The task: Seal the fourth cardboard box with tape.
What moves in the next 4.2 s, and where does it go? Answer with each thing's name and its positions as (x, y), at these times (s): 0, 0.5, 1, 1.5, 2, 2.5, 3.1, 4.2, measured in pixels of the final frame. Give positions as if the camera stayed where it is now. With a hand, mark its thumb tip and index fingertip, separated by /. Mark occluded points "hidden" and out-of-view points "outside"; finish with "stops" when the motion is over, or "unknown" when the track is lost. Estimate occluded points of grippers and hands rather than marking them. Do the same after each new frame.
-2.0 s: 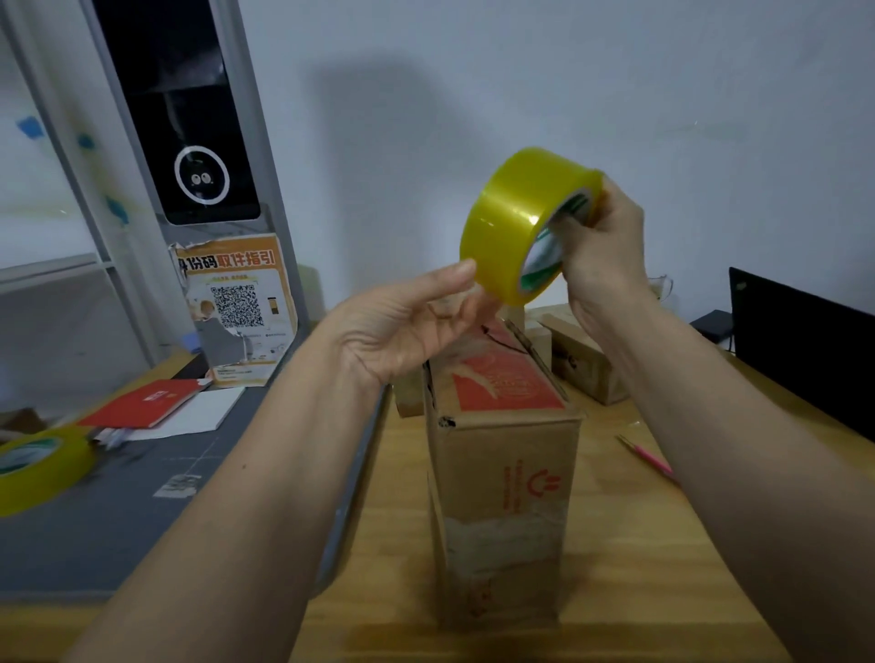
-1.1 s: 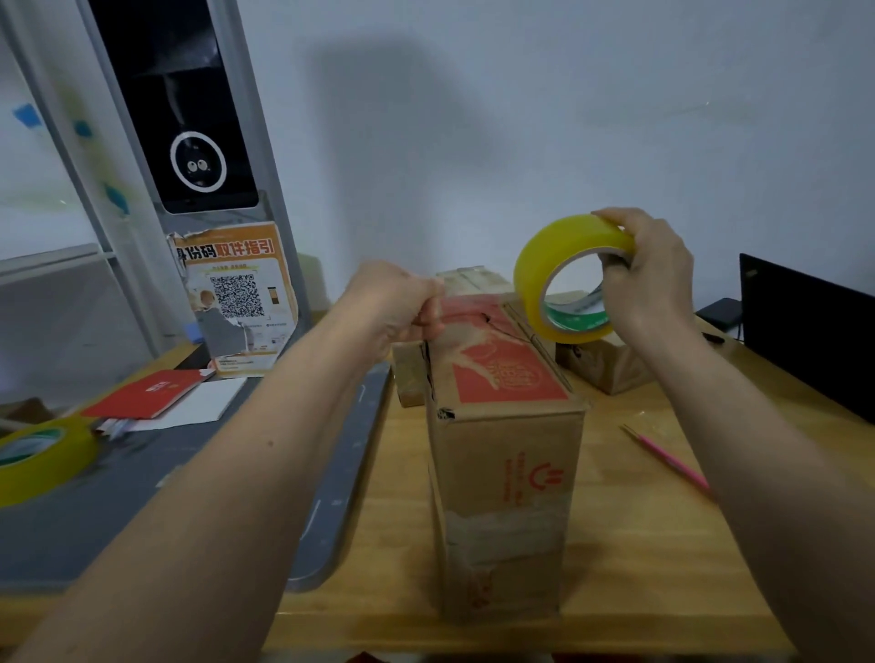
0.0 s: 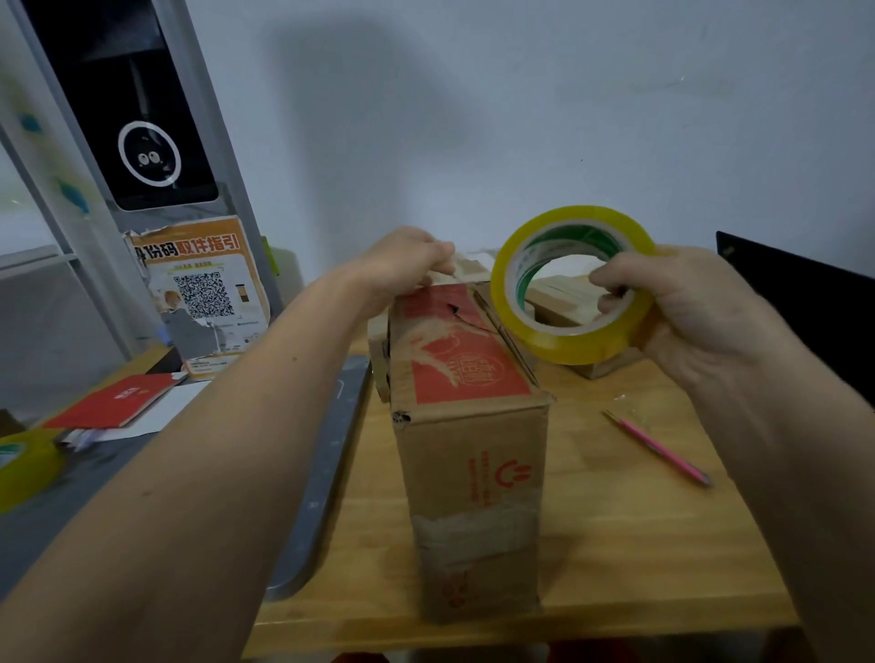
yellow tape roll: (574, 284) (525, 287) (541, 251) (513, 258) (501, 261) (501, 264) (493, 263) (597, 256)
cardboard box with red print: (468, 444) (457, 480) (465, 457) (468, 455) (469, 453) (471, 451) (470, 451) (466, 443)
left hand: (453, 242)/(454, 259) (418, 281)/(420, 305) (348, 267)/(360, 298) (385, 288)/(381, 302) (383, 292)/(384, 287) (496, 337)/(450, 345) (521, 386)/(473, 324) (602, 403)/(548, 326)
right hand: (585, 277)/(599, 266) (529, 268)/(603, 207) (574, 233)/(570, 176) (521, 210)/(484, 184) (502, 210)/(458, 203) (503, 210)/(458, 198) (530, 256)/(518, 187) (627, 246)/(626, 191)

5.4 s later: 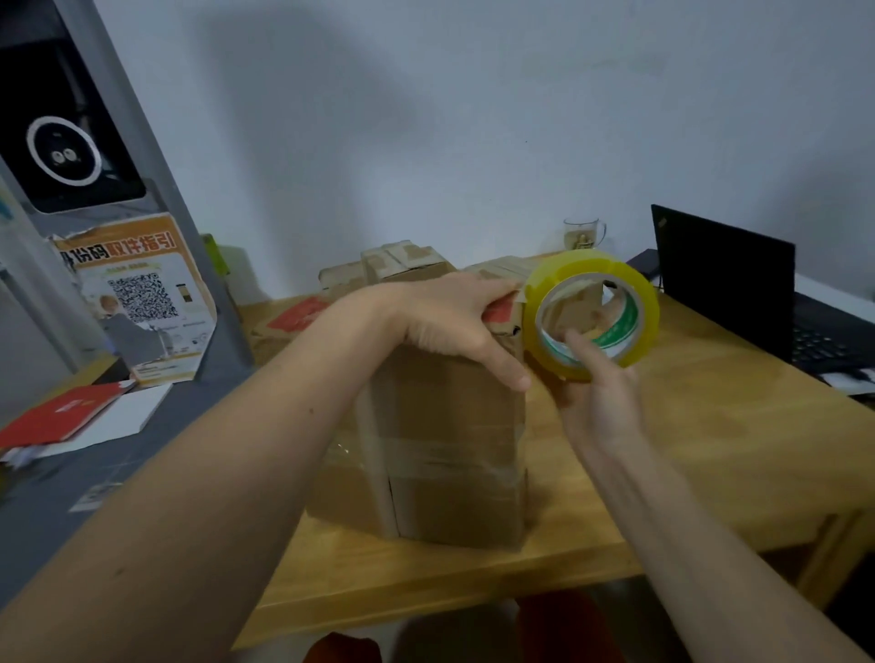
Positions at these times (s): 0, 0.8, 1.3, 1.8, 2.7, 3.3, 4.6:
yellow tape roll: (591, 314) (572, 165) (392, 219) (430, 226) (478, 215) (501, 214) (582, 280)
cardboard box with red print: (417, 417) (470, 336) (442, 395) (440, 394) (430, 396) (442, 403) (432, 400)
left hand: (531, 378)/(525, 290) (481, 217)/(441, 125) (372, 307)/(341, 204) (351, 352)/(316, 246) (415, 338)/(373, 223) (487, 327)/(452, 218) (475, 323)/(428, 260)
right hand: (560, 336)/(569, 310) (578, 192)/(591, 184) (406, 206)/(420, 205) (447, 198)/(458, 192) (498, 202)/(473, 155) (515, 222)/(512, 227) (589, 272)/(581, 261)

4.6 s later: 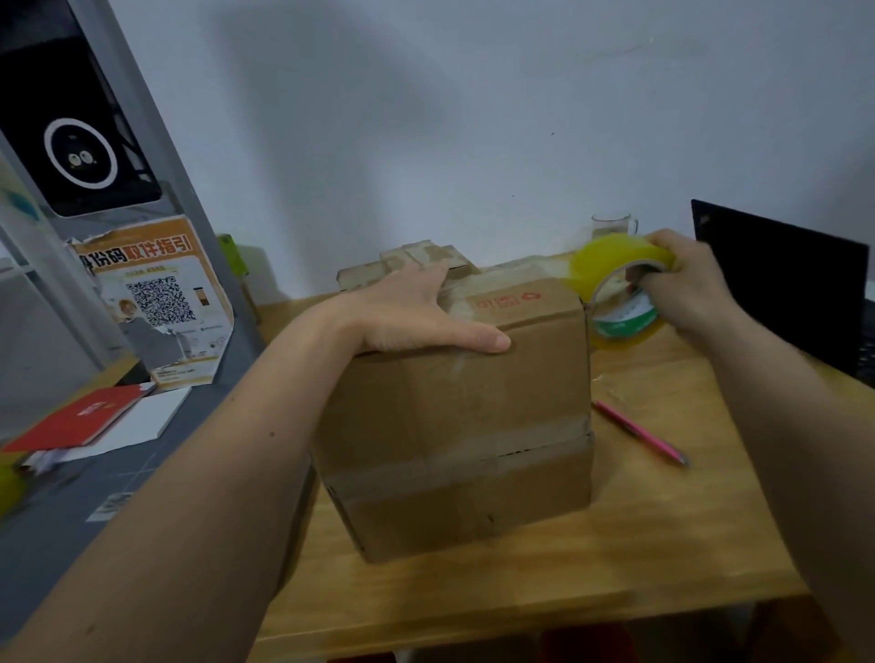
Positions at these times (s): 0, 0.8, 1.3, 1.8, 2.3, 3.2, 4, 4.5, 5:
yellow tape roll: (622, 287) (608, 332) (581, 165) (394, 219) (455, 238) (568, 219) (620, 284) (621, 313) (596, 316)
cardboard box with red print: (455, 417) (450, 413) (477, 353) (428, 417) (443, 431) (444, 425) (458, 414) (459, 420) (433, 426)
left hand: (509, 342)/(452, 267) (497, 372)/(459, 285) (431, 329)/(402, 263) (372, 319)/(334, 206) (347, 382)/(359, 327) (453, 367)/(394, 285) (512, 354)/(464, 271) (521, 371)/(507, 271) (486, 378)/(473, 279)
right hand: (630, 278)/(621, 267) (609, 325)/(602, 306) (574, 201)/(584, 189) (413, 229)/(421, 217) (474, 216)/(464, 193) (574, 186)/(576, 160) (632, 274)/(622, 262) (616, 311)/(615, 295) (599, 319)/(593, 313)

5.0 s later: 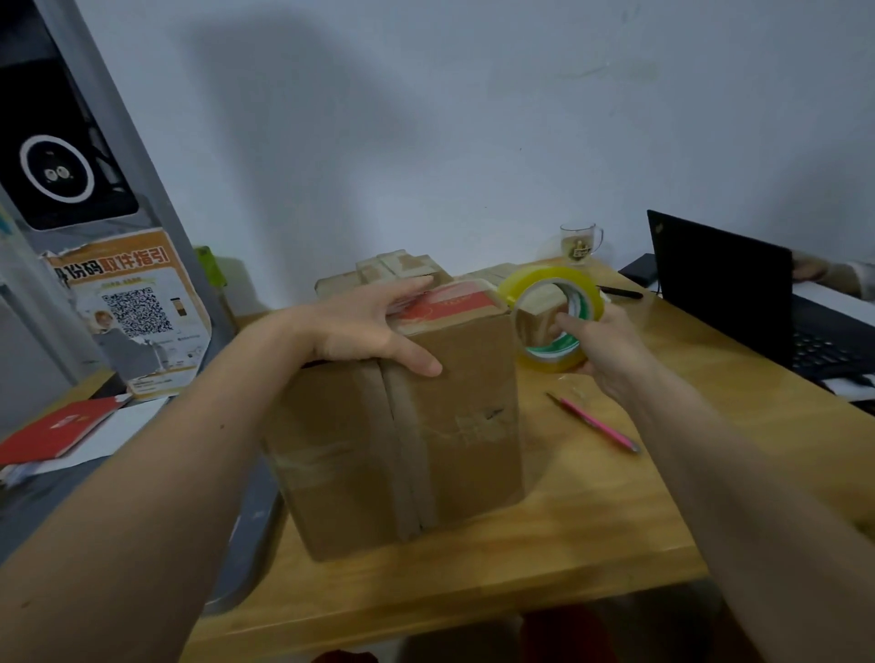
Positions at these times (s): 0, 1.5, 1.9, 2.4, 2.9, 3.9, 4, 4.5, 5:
yellow tape roll: (551, 317) (537, 336) (539, 344) (521, 318) (406, 196) (354, 245) stops
cardboard box with red print: (399, 421) (396, 402) (395, 406) (370, 409) (415, 381) (396, 415) stops
pink utility knife: (596, 424) (578, 406) (599, 325) (582, 343) (462, 173) (460, 273) (450, 298) (421, 331) (438, 318)
left hand: (443, 372)/(436, 284) (516, 327)/(513, 269) (529, 342)/(481, 284) (482, 370)/(467, 255) (493, 283)/(346, 239) (396, 294)/(387, 254) (391, 299)/(389, 258) (393, 304)/(370, 241) (392, 295)/(370, 235)
right hand: (554, 320)/(548, 314) (575, 409)/(585, 411) (588, 306)/(574, 319) (538, 325)/(542, 326) (435, 199)/(452, 209) (485, 267)/(474, 281) (478, 295)/(461, 297) (431, 334)/(412, 323) (459, 325)/(435, 314)

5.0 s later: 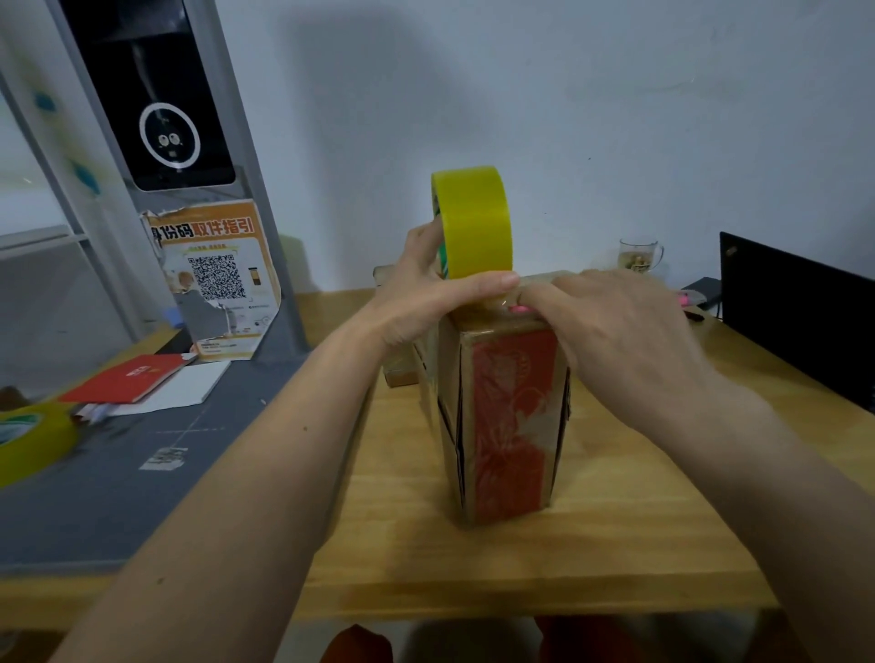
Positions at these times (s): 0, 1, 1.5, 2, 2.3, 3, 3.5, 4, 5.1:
yellow tape roll: (472, 227) (418, 210) (379, 211) (370, 246) (376, 227) (478, 311) (519, 335) (504, 343) (507, 354)
cardboard box with red print: (495, 399) (495, 399) (479, 404) (513, 378) (481, 417) (519, 472) stops
pink utility knife: (567, 306) (616, 409) (639, 456) stops
left hand: (517, 280)/(485, 222) (481, 237)/(443, 209) (451, 241)/(406, 210) (433, 262)/(392, 228) (441, 248)/(408, 218) (501, 316)/(517, 309) (469, 342)/(510, 375) (479, 394)/(489, 391) (498, 423)/(510, 410)
right hand: (564, 319)/(541, 306) (510, 341)/(498, 317) (447, 339)/(451, 313) (547, 323)/(639, 274) (571, 322)/(564, 330) (503, 307)/(496, 282) (534, 315)/(522, 283) (528, 321)/(510, 277) (546, 328)/(509, 275)

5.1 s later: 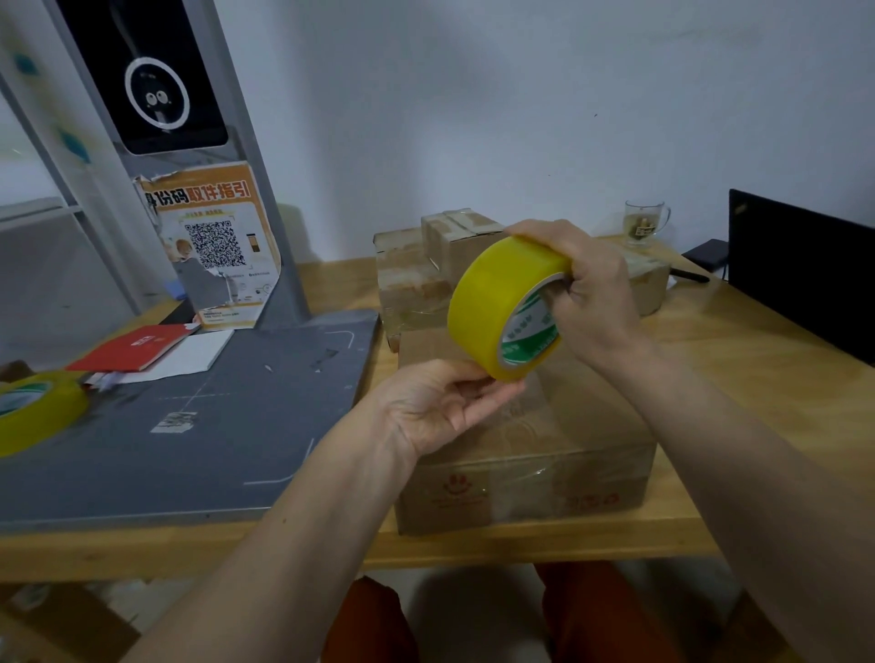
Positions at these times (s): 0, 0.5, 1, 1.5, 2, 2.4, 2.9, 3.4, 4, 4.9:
yellow tape roll: (510, 308) (518, 296) (540, 293) (488, 308) (489, 328) (480, 335) (488, 328) (534, 324) (559, 326) (616, 318)
left hand: (501, 376)/(513, 364) (490, 370)/(498, 364) (467, 357)/(458, 354) (405, 337)/(385, 349) (375, 363)/(364, 372) (399, 389)/(403, 408) (387, 399)/(361, 378) (492, 404)/(430, 331) (524, 384)/(448, 341) (568, 379)/(480, 335)
right hand: (550, 281)/(512, 226) (557, 275)/(531, 217) (580, 277)/(555, 223) (533, 297)/(497, 237) (515, 298)/(463, 268) (493, 307)/(442, 285) (509, 308)/(495, 258) (561, 311)/(524, 263) (572, 325)/(574, 315) (619, 311)/(625, 304)

